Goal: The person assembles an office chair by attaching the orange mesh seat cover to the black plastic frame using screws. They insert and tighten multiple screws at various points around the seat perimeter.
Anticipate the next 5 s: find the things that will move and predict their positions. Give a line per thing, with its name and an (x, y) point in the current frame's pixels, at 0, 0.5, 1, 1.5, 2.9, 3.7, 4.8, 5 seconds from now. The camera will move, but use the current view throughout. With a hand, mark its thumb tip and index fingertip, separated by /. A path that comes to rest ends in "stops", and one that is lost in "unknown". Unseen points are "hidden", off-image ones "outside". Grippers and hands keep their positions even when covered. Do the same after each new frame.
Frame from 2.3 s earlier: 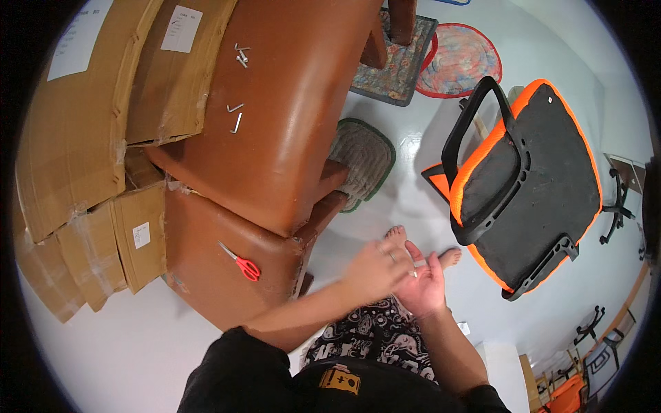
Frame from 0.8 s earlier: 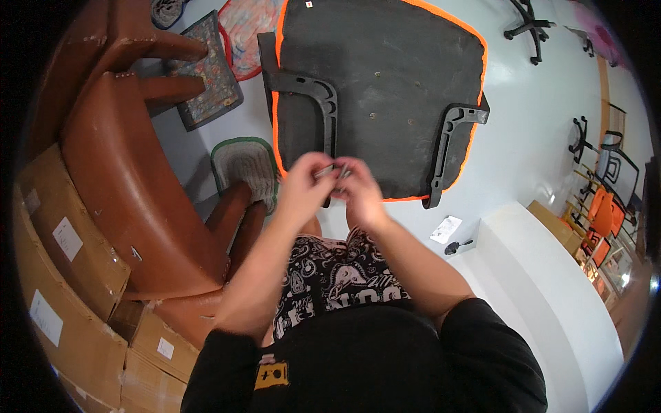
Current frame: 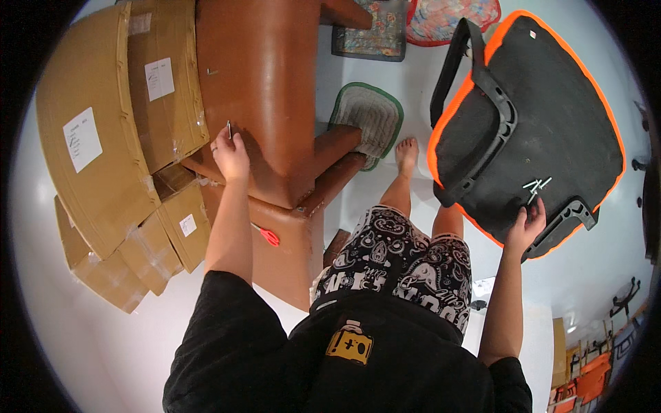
orange-edged black chair seat: (537, 129) (537, 129) (537, 129) (537, 156) (532, 167) (464, 142) (460, 153) (462, 152)
black plastic armrest: (560, 220) (560, 220) (560, 220) (560, 220) (560, 220) (508, 161) stops
silver hex key: (229, 130) (216, 124) (461, 231) (539, 243) hidden hidden hidden hidden
left hand: (235, 135)/(227, 130) (222, 129)/(215, 126) (450, 224)/(463, 221) (488, 141)/(458, 82) (490, 176)/(500, 139) (466, 202)/(465, 201) (466, 208)/(469, 204) (468, 208)/(470, 202)
right hand: (525, 208)/(538, 199) (506, 217)/(522, 211) (471, 213)/(459, 207) (533, 240)/(535, 234) (507, 252)/(537, 257) (509, 204)/(500, 211) (506, 201)/(498, 201) (505, 202)/(498, 201)

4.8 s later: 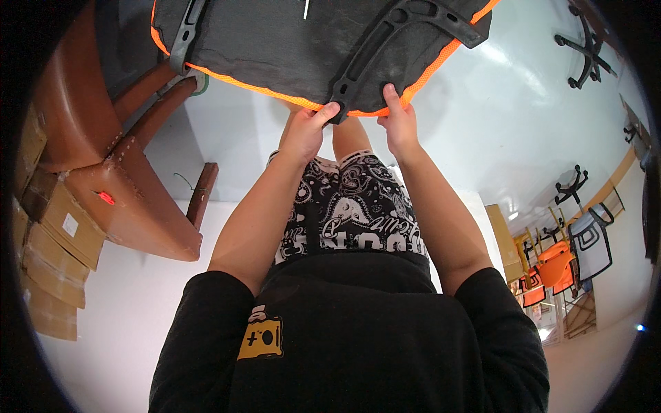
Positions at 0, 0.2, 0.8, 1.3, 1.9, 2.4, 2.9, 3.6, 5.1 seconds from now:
orange-edged black chair seat: (310, 41) (311, 39) (306, 41) (303, 40) (305, 37) (303, 23) (305, 22) outside outside
black plastic armrest: (376, 39) (377, 38) (369, 39) (360, 42) (362, 41) (361, 36) (369, 36) (347, 39) (350, 46)
left hand: (332, 104)/(339, 100) (333, 104)/(338, 97) (345, 107)/(330, 90) (336, 113)/(327, 104) (328, 100)/(325, 86) (329, 100)/(324, 91) (329, 100)/(327, 84) (315, 110)/(314, 91) (314, 116)/(313, 98)
right hand: (387, 84)/(380, 88) (386, 84)/(380, 88) (382, 85)/(376, 88) (379, 84)/(377, 88) (377, 85)/(372, 91) (369, 86)/(360, 98) (379, 84)/(367, 95) (453, 60)/(428, 58) (446, 42)/(432, 33)

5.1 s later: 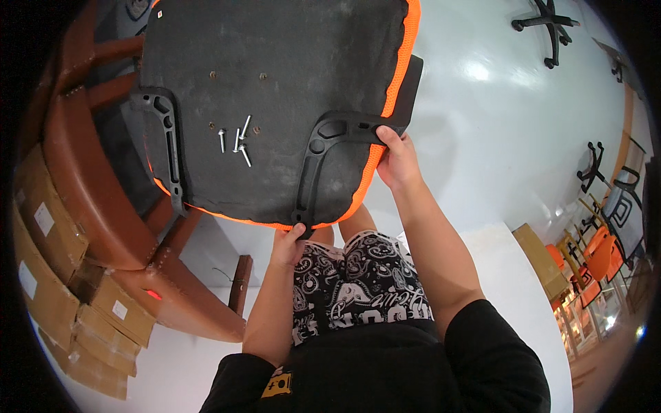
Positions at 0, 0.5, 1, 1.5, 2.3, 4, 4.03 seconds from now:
orange-edged black chair seat: (268, 103) (278, 114) (290, 136) (278, 155) (295, 138) (289, 126) (288, 126)
black plastic armrest: (313, 155) (334, 141) (348, 129) (322, 156) stops
silver screw: (246, 156) (246, 156) (246, 156) (238, 164) (286, 226) (298, 218) (298, 219)
left hand: (302, 224)/(301, 205) (319, 211)/(316, 194) (330, 196)/(327, 181) (311, 204)/(307, 188) (318, 207)/(315, 193) (326, 202)/(322, 181) (326, 202)/(322, 180)
right hand: (382, 125)/(373, 117) (403, 109)/(389, 98) (452, 115)/(441, 117) (256, 126)/(251, 114) (311, 207)/(310, 200) (320, 200)/(335, 189) (320, 201)/(336, 190)

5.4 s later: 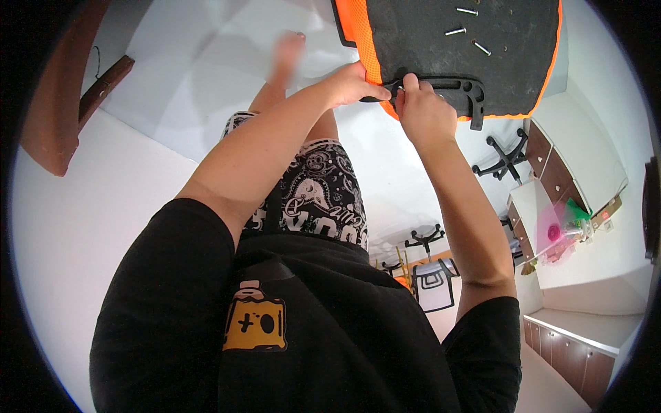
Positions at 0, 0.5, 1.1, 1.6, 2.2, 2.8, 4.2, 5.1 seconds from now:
orange-edged black chair seat: (460, 46) (459, 47) (459, 47) (458, 48) (454, 58) (450, 58) (446, 59) (449, 52)
black plastic armrest: (444, 84) (443, 84) (443, 83) (441, 83) (438, 80) (434, 77) (426, 76) (428, 75)
silver screw: (400, 89) hidden hidden hidden hidden (390, 87) (417, 102) (402, 95)
left hand: (389, 98)/(390, 75) (387, 98)/(390, 77) (388, 97)/(390, 76) (387, 95)/(390, 78) (378, 95)/(381, 83) (370, 91)/(372, 76) stops
right hand: (397, 91)/(415, 96) (398, 92)/(415, 98) (396, 88)/(412, 96) (395, 89)/(408, 103) (392, 91)/(409, 93) (388, 90)/(404, 95) (424, 109)/(431, 107) (407, 106)/(414, 102)

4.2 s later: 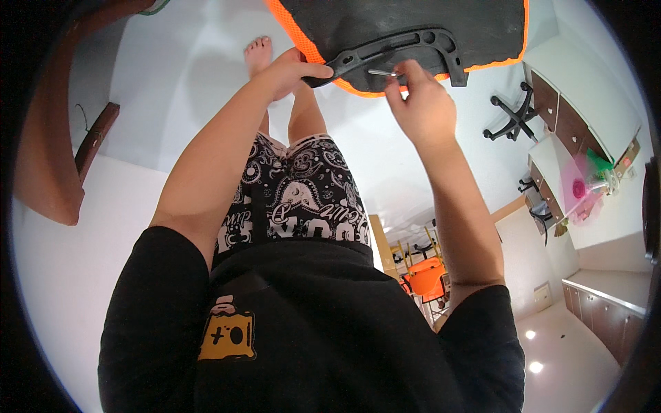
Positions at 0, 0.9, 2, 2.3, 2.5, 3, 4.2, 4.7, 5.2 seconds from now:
orange-edged black chair seat: (408, 19) (407, 10) (407, 4) (406, 3) (405, 3) outside stops
black plastic armrest: (393, 43) (391, 41) (403, 40) stops
silver screw: (382, 73) (363, 70) (351, 60) (350, 61) (348, 62) hidden hidden hidden hidden
left hand: (328, 70)/(329, 56) (329, 71)/(329, 59) (337, 73)/(337, 59) (339, 73)/(339, 61) (338, 74)/(339, 61) (344, 74)/(340, 51) (348, 72)/(345, 56) (349, 68)/(345, 57) (351, 67)/(348, 56)
right hand: (392, 79)/(400, 74) (371, 80)/(379, 73) (359, 66)/(366, 61) (356, 66)/(365, 63) (357, 67)/(364, 63) (351, 65)/(373, 68) (354, 66)/(376, 68) (349, 65)/(376, 78) (356, 68)/(375, 66)

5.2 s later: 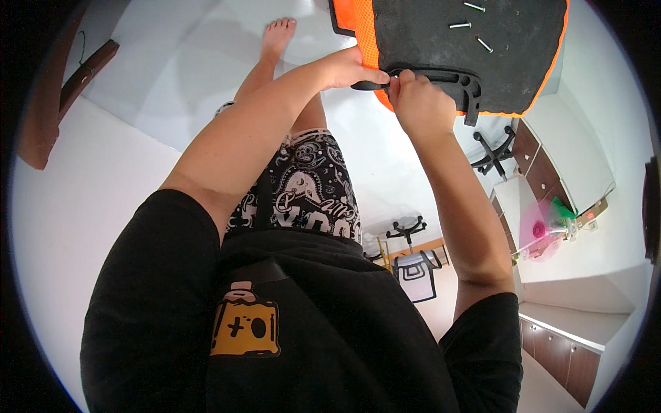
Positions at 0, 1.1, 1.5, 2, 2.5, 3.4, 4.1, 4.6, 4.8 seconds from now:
orange-edged black chair seat: (464, 41) (462, 41) (463, 42) (463, 41) (464, 42) (463, 43) (470, 50) (483, 50) (483, 50)
black plastic armrest: (443, 75) (440, 76) (441, 76) (442, 77) (442, 78) (439, 77) (448, 76) (503, 106) (503, 106)
silver screw: hidden hidden hidden (395, 80) hidden hidden (438, 90) stops
silver screw: (484, 44) (484, 44) (484, 44) (484, 44) (484, 44) (484, 44) (490, 45) (493, 137) (480, 145)
left hand: (390, 80)/(386, 68) (385, 82)/(385, 67) (385, 83)/(386, 67) (387, 81)/(385, 71) (389, 81)/(384, 69) (381, 83)/(382, 68) (351, 75)/(352, 59) (294, 79)/(296, 81) (360, 134)/(360, 137)
right hand: (395, 83)/(409, 86) (391, 82)/(410, 89) (395, 83)/(412, 88) (395, 82)/(414, 89) (396, 86)/(412, 88) (400, 74)/(408, 96) (476, 52)/(481, 49) (464, 129)/(466, 128) (448, 138)/(450, 133)

